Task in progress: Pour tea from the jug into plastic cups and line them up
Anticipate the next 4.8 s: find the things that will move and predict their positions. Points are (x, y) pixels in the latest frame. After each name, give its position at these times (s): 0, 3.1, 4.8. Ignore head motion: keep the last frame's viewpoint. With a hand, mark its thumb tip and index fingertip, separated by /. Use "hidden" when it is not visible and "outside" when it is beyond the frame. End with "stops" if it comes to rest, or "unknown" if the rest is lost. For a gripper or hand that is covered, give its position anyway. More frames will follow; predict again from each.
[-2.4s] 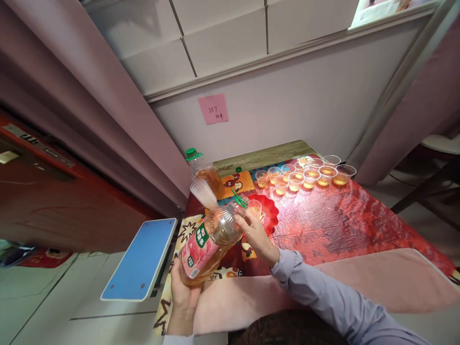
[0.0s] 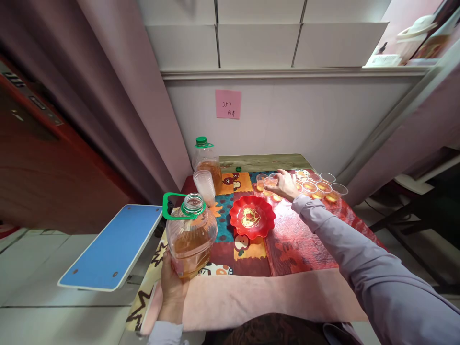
open tea jug with pink label: (191, 238) (193, 229) (214, 239)
right hand: (265, 186)/(272, 180) (258, 216)/(256, 217) (230, 226)/(227, 209)

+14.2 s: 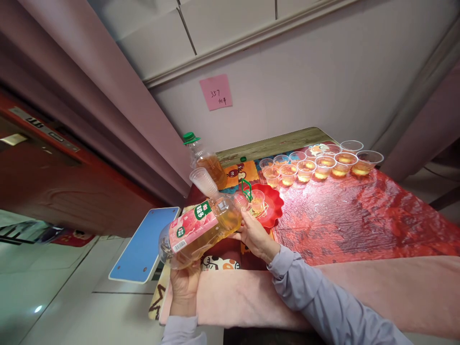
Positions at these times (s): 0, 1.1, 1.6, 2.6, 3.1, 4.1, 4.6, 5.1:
open tea jug with pink label: (202, 229) (211, 227) (207, 233) (198, 229) stops
clear plastic cup: (257, 202) (257, 202) (257, 202) (256, 204) (255, 201) (367, 174) (380, 174) (384, 176)
left hand: (178, 249)/(175, 227) (174, 249)/(185, 230) (176, 254)/(185, 238) (193, 257)/(177, 244) (195, 252)/(177, 242) stops
right hand: (238, 206)/(233, 209) (236, 208)/(235, 199) (220, 218)/(223, 202) (252, 207)/(255, 184) (253, 207)/(260, 194) (357, 175)/(373, 167) (370, 173)/(392, 168) (367, 175)/(395, 164)

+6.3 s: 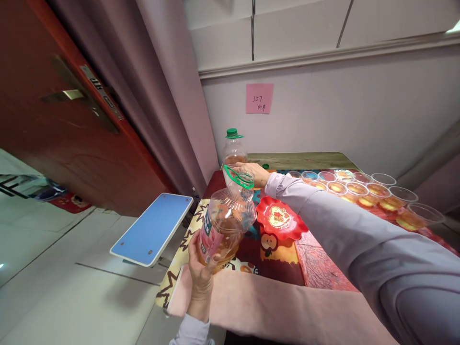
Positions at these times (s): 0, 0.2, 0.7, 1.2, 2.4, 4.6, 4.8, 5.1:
open tea jug with pink label: (224, 226) (224, 226) (225, 224) (224, 224) (235, 225) (229, 226) stops
clear plastic cup: hidden hidden (241, 156) (281, 208) stops
left hand: (216, 251)/(198, 231) (216, 252)/(199, 231) (216, 251)/(198, 232) (218, 249)/(198, 230) (227, 256)/(203, 229) (211, 234)/(204, 221) (213, 234)/(204, 220) (215, 237)/(205, 220)
right hand: (233, 178)/(231, 178) (234, 177)/(232, 177) (244, 157)/(244, 159) (286, 209)/(286, 211) (262, 219)/(259, 198) (271, 212)/(261, 203) stops

